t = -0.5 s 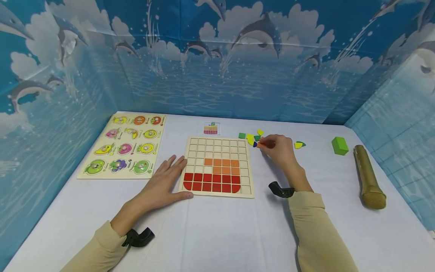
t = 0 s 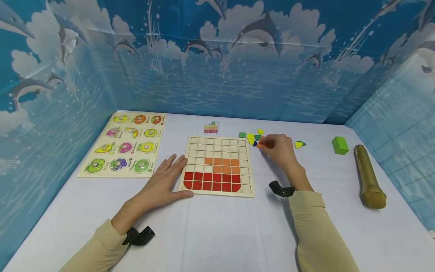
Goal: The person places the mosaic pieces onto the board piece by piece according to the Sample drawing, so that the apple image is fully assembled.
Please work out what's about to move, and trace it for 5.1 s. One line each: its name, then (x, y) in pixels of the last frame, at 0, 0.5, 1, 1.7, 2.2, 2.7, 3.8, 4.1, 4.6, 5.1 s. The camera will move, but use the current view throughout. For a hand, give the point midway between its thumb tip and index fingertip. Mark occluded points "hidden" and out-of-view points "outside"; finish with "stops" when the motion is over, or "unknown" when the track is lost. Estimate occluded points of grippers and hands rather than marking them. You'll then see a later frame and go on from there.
orange square tile: (260, 144) (245, 144) (218, 159) (208, 169) stops
orange square tile: (275, 150) (275, 150) (275, 150) (275, 150) (275, 150) hidden (275, 149) (273, 147) (243, 150) (218, 158)
right hand: (267, 144) (251, 144) (225, 159) (215, 170) (238, 150) (276, 144) (279, 149) (277, 146) (247, 150) (222, 158)

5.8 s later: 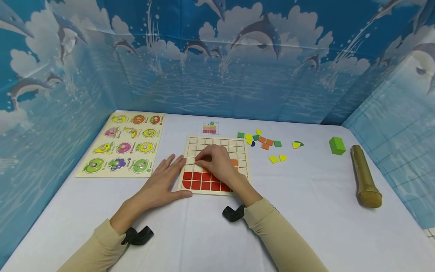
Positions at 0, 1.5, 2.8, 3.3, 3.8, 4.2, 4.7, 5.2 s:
orange square tile: (266, 147) (266, 145) (244, 144) (216, 157) (199, 167) stops
right hand: (202, 161) (271, 144) (250, 144) (220, 157) (206, 167) (204, 169) (211, 159) (255, 135)

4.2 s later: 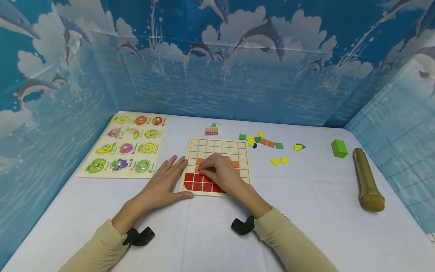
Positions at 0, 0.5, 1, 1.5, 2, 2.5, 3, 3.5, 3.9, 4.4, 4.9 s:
orange square tile: (271, 144) (271, 144) (271, 144) (271, 144) (270, 144) (262, 140) (234, 147) (216, 158) (204, 160) (192, 162) (191, 162)
right hand: (205, 171) (213, 161) (257, 137) (277, 138) (276, 142) (267, 138) (238, 147) (219, 158) (207, 159) (196, 161) (198, 162)

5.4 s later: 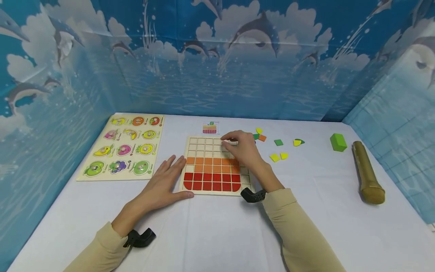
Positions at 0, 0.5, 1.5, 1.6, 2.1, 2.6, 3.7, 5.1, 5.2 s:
orange square tile: (262, 138) (262, 138) (262, 139) (261, 138) (228, 142) (203, 163) (190, 168) stops
right hand: (229, 141) (264, 132) (266, 137) (265, 136) (232, 141) (206, 162) (194, 169) (257, 139) (256, 140)

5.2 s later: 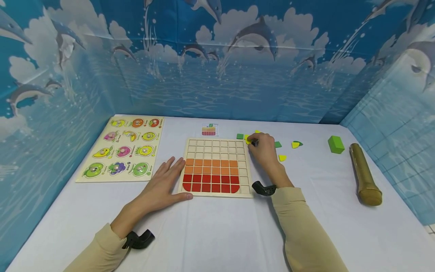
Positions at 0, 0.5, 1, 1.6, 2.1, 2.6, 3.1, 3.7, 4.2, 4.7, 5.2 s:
yellow mosaic tile: (248, 141) (249, 144) (252, 146) (254, 145) (252, 144) (236, 148) (207, 152) (190, 155) stops
right hand: (255, 142) (255, 144) (256, 145) (260, 146) (257, 144) (242, 142) (214, 148) (197, 152) (215, 142) (251, 133) (253, 135)

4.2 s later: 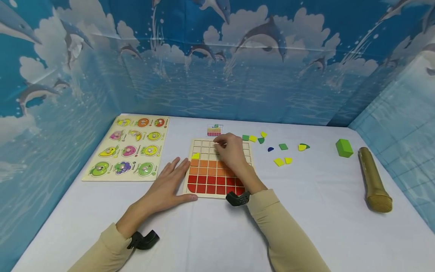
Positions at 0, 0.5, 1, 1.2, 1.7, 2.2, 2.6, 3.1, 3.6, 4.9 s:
yellow mosaic tile: (253, 138) (252, 138) (252, 138) (253, 138) (251, 136) (231, 141) (215, 150) (205, 156) stops
right hand: (221, 143) (257, 134) (259, 136) (260, 135) (258, 133) (236, 139) (221, 149) (212, 156) (210, 157) (274, 137)

